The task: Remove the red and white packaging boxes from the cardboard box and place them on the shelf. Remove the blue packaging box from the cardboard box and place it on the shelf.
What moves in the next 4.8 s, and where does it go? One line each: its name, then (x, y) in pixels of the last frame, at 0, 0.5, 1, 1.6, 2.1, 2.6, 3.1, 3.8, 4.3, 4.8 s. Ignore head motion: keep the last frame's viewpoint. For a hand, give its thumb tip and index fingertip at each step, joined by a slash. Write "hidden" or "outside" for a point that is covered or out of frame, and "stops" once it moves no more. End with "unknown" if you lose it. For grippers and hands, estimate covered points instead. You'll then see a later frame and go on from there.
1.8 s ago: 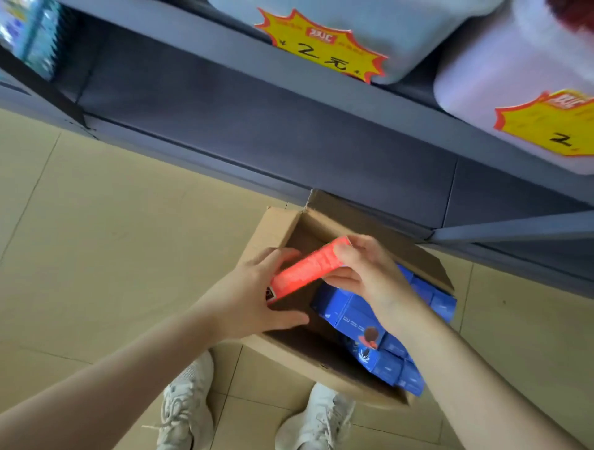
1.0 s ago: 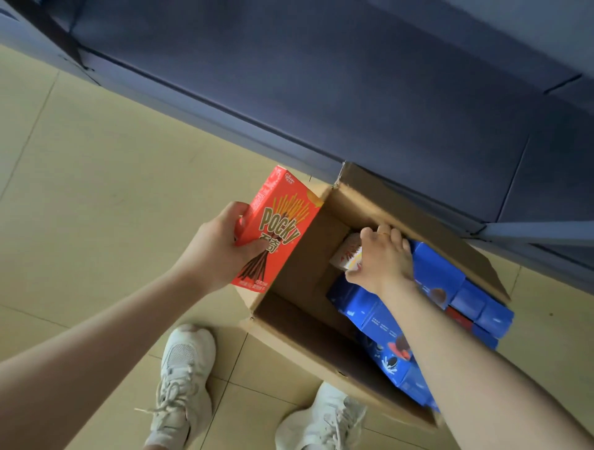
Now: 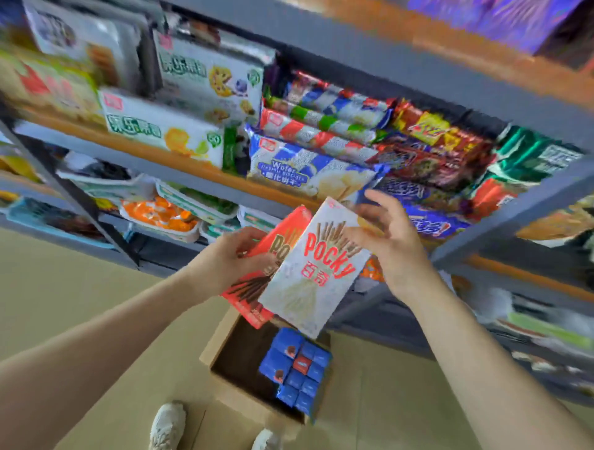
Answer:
red Pocky box: (267, 264) (390, 247) outside outside outside outside stops
white Pocky box: (320, 267) (468, 208) outside outside outside outside stops
blue and pink Oreo cake box: (275, 366) (275, 366) (275, 366) (275, 366) (275, 366) (275, 366) (275, 366) (275, 366) (270, 369) (247, 344)
left hand: (279, 260)/(274, 247) (478, 225)/(418, 185) outside outside outside outside (338, 268)/(346, 261) (246, 349)/(253, 344) (253, 368)/(260, 348) (251, 352)/(245, 323)
right hand: (338, 233)/(358, 192) (510, 157)/(518, 151) outside outside outside outside (402, 274)/(398, 268) (264, 384)/(282, 359) (266, 394)/(281, 367) (278, 352)/(295, 326)

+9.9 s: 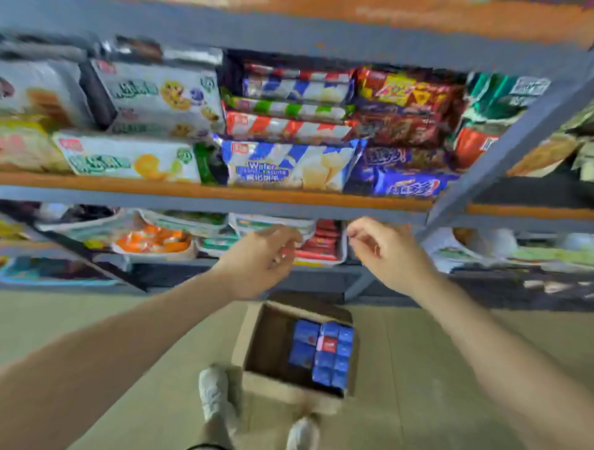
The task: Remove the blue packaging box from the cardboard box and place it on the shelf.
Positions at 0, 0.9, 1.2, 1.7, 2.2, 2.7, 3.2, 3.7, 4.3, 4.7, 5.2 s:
blue and pink Oreo cake box: (302, 354) (296, 355) (285, 356) (271, 341) (262, 328) (253, 313) (234, 228) outside outside outside outside
blue and brown Oreo cake box: (306, 332) (306, 332) (306, 332) (306, 332) (297, 340) (292, 316) (351, 229) outside outside outside outside
left hand: (290, 255)/(299, 241) (261, 349)/(266, 344) (264, 352)/(267, 344) (273, 342)/(269, 322) (263, 323)/(253, 317) (254, 308)/(242, 296) (238, 244)/(195, 182) outside outside outside outside
right hand: (349, 239)/(344, 235) (299, 361)/(302, 344) (284, 370)/(295, 345) (292, 330)/(298, 326) (293, 353)/(303, 329) (292, 318)/(298, 290) (370, 240)/(361, 152) outside outside unknown

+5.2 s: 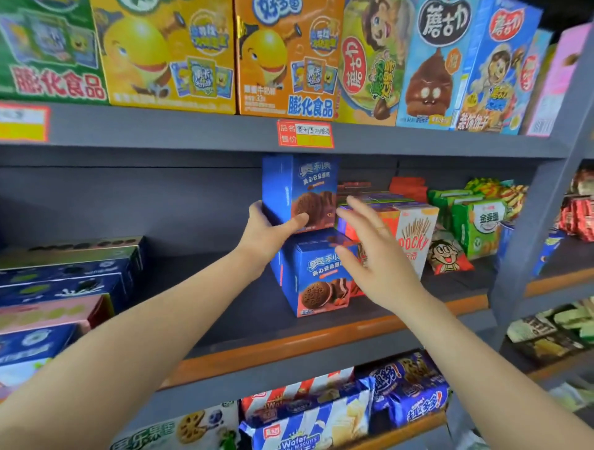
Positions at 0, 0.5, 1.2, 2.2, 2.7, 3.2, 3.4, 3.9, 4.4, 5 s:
long blue and brown Oreo box: outside outside outside outside outside outside outside outside (448, 412) (369, 392)
left hand: (305, 217)/(278, 207) (310, 216)/(293, 211) (333, 289)/(314, 244) outside outside outside outside outside outside outside/(332, 438)
right hand: (336, 243)/(336, 203) (320, 281)/(316, 225) (374, 300)/(369, 276) outside outside outside outside outside (532, 400)/(510, 397) outside/(405, 375)

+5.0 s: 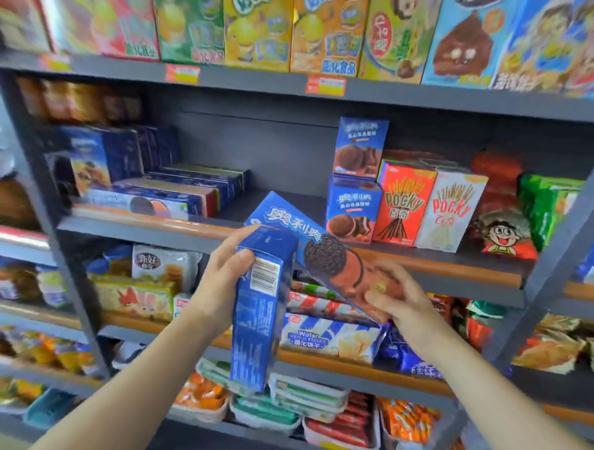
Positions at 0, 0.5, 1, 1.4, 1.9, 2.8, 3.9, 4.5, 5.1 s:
long blue and brown Oreo box: (325, 257) (236, 185) (288, 182) (284, 184) (281, 185) (277, 186) stops
long blue and white Oreo box: (260, 306) (138, 187) (184, 191) (208, 176) (226, 161) (236, 148) (275, 164) stops
left hand: (258, 260)/(274, 235) (160, 153)/(195, 148) (165, 127)/(181, 147) (170, 130)/(187, 144) (206, 136)/(214, 145) (222, 156)/(227, 128) (217, 192)/(225, 185) (212, 185)/(226, 184) (218, 191)/(225, 186)
right hand: (368, 301)/(364, 269) (228, 177)/(223, 142) (275, 176)/(275, 160) (255, 177)/(257, 169) (235, 167)/(234, 154) (252, 164)/(254, 133) (301, 187)/(311, 156) (309, 176)/(317, 160) (289, 174)/(283, 153)

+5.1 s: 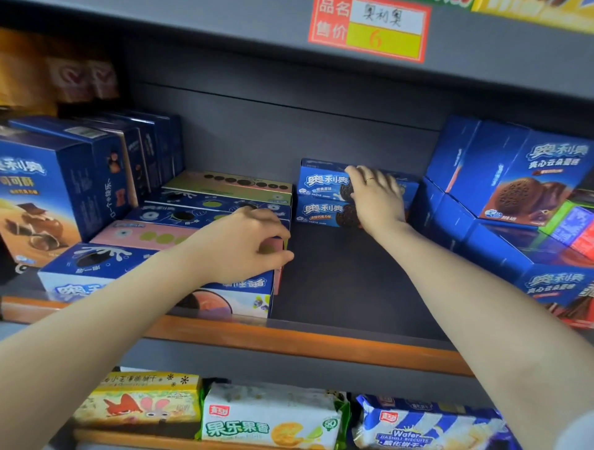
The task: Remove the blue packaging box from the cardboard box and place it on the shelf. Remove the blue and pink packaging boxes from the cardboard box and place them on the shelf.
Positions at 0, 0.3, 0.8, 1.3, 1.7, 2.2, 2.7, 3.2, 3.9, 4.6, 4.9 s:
long blue and white Oreo box: (353, 184) (353, 184) (350, 184) (467, 253) hidden hidden hidden hidden hidden hidden hidden
left hand: (294, 253)/(293, 235) (300, 241)/(297, 221) (324, 236)/(325, 215) (526, 404)/(504, 369) outside outside outside outside outside outside outside
right hand: (360, 197)/(352, 165) (364, 206)/(381, 163) (364, 204)/(396, 172) outside/(577, 392) outside outside outside outside outside outside outside

